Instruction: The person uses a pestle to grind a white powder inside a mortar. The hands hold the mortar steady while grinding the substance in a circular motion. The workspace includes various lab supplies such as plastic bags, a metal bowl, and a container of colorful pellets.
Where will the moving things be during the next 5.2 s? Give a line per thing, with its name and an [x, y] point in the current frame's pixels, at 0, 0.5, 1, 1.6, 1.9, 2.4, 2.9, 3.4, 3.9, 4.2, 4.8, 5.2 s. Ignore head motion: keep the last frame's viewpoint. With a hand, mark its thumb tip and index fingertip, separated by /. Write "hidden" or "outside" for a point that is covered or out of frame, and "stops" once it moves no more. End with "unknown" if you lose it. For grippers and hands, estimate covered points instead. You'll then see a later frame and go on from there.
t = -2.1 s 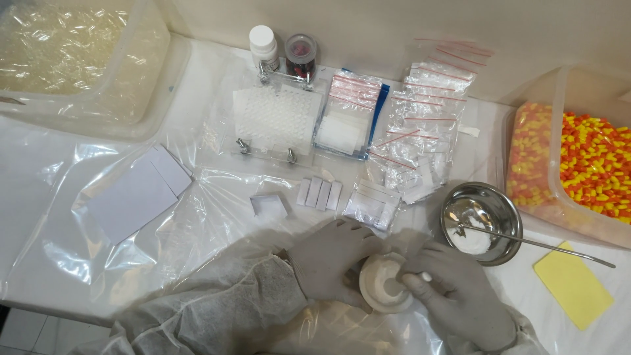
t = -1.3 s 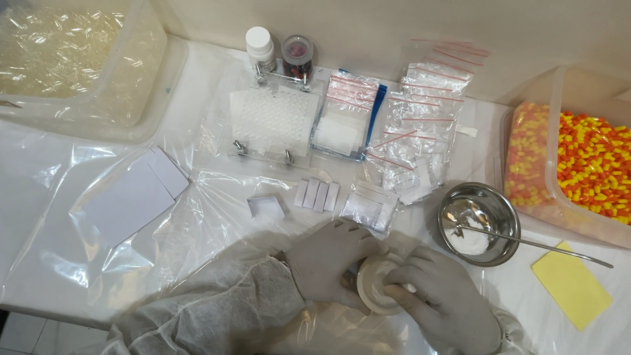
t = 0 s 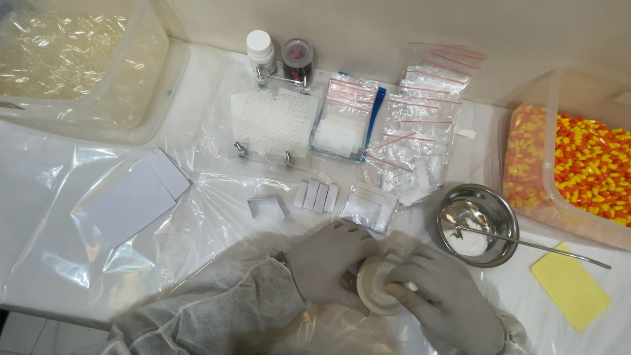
right hand: [387, 288]/[387, 287] [389, 292]/[390, 293] [395, 286]/[399, 291] [391, 282]/[384, 276] [392, 279]/[384, 271] [388, 281]/[381, 275] [388, 294]/[380, 290] [387, 297]/[390, 297] [386, 288]/[391, 290] [386, 286]/[387, 286] [382, 290]/[384, 287] [386, 294]/[387, 296]

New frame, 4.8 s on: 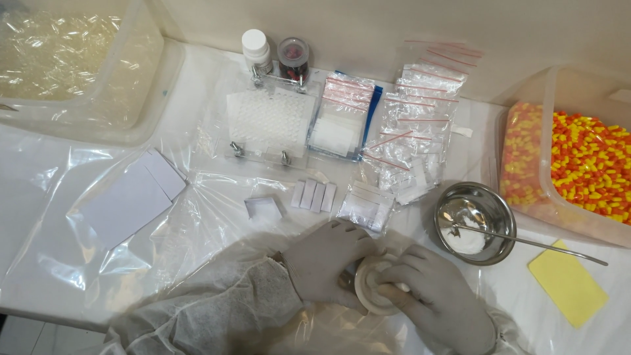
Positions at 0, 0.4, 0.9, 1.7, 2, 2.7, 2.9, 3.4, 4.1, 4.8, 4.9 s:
small white pestle: [390, 285] [393, 290] [391, 296] [401, 286] [393, 291] [391, 292] [398, 281] [412, 285] [401, 275] [397, 280] [399, 285]
left hand: [372, 316]/[374, 260] [369, 316]/[377, 261] [370, 316]/[373, 264] [371, 317]/[372, 263] [372, 314]/[380, 260] [373, 314]/[374, 264] [372, 315]/[373, 265] [372, 316]/[371, 265] [372, 316]/[386, 258] [372, 319]/[389, 256] [370, 320]/[392, 255]
right hand: [380, 289]/[382, 286] [384, 294]/[384, 296] [379, 300]/[377, 300] [388, 292]/[390, 291] [380, 293]/[383, 295] [384, 293]/[384, 294] [390, 285]/[389, 282] [404, 283]/[404, 284] [393, 281]/[388, 274] [390, 286]/[387, 283] [386, 289]/[386, 287]

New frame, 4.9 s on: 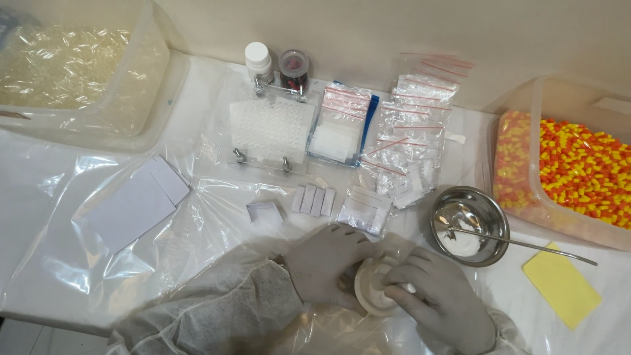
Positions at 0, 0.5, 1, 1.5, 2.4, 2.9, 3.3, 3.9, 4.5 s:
small white pestle: [397, 285] [402, 278] [393, 279] [390, 292] [403, 296] [399, 279] [390, 282] [410, 294] [396, 287]
left hand: [370, 319]/[391, 256] [366, 320]/[395, 255] [367, 316]/[390, 253] [368, 315]/[390, 253] [368, 312]/[382, 258] [371, 320]/[371, 267] [373, 319]/[356, 272] [372, 320]/[380, 267] [375, 318]/[360, 277]
right hand: [385, 289]/[385, 287] [396, 281]/[394, 281] [382, 282]/[378, 278] [379, 288]/[381, 291] [398, 299]/[391, 292] [400, 282]/[395, 276] [387, 281]/[383, 277] [406, 293]/[400, 290] [390, 290]/[385, 282]

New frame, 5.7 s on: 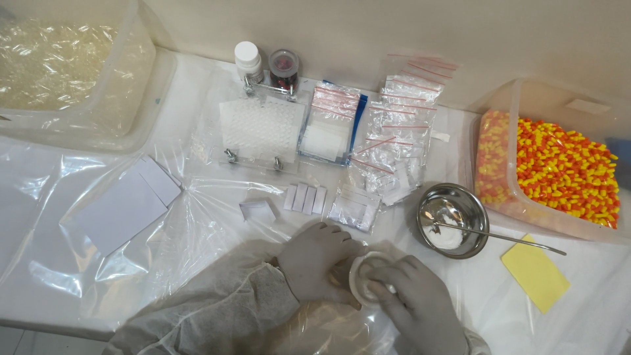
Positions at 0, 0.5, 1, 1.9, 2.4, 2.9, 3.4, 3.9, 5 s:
small white pestle: [379, 282] [381, 289] [389, 283] [393, 283] [383, 273] [380, 280] [381, 294] [394, 299] [389, 282]
right hand: [376, 286]/[372, 276] [372, 292]/[372, 291] [382, 289]/[379, 285] [390, 290]/[386, 279] [379, 278]/[373, 270] [375, 285]/[371, 279] [375, 298]/[372, 289] [389, 301]/[384, 291] [383, 288]/[378, 280]

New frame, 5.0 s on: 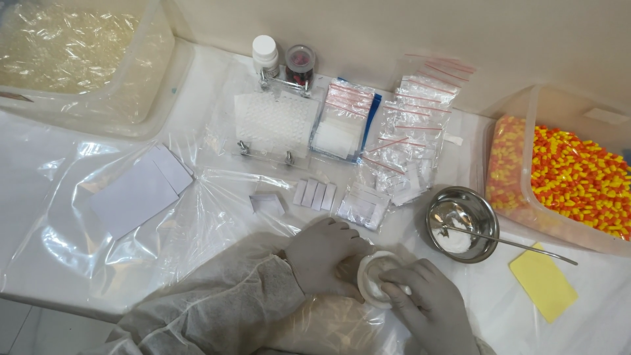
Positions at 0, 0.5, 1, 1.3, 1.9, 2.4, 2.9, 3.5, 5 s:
small white pestle: [395, 282] [397, 281] [389, 277] [387, 276] [391, 286] [412, 284] [401, 272] [393, 267] [394, 292]
left hand: [367, 304]/[372, 260] [369, 305]/[374, 260] [367, 304]/[371, 259] [368, 303]/[363, 262] [370, 311]/[382, 260] [368, 311]/[387, 251] stops
right hand: [389, 288]/[385, 279] [393, 288]/[391, 286] [385, 286]/[382, 280] [384, 283]/[381, 278] [387, 290]/[388, 288] [409, 288]/[405, 279] [400, 275]/[396, 270] [393, 263]/[387, 266] [392, 295]/[388, 293]

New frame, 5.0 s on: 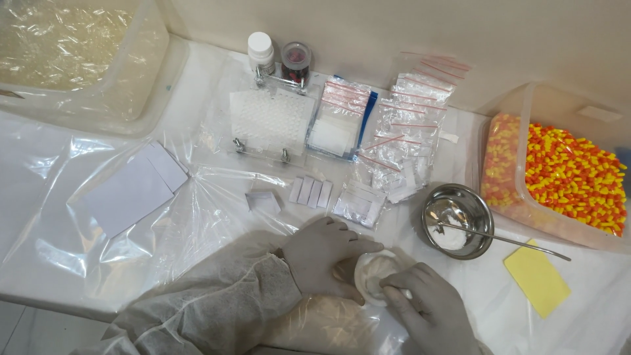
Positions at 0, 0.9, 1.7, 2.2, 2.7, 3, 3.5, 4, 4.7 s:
small white pestle: [390, 289] [405, 281] [387, 271] [391, 280] [383, 280] [384, 285] [389, 281] [386, 274] [384, 282]
right hand: [388, 292]/[385, 290] [403, 285]/[399, 276] [387, 270]/[380, 265] [385, 282]/[384, 284] [376, 282]/[375, 281] [375, 286]/[374, 282] [380, 282]/[384, 286] [381, 276]/[377, 274] [379, 283]/[380, 284]

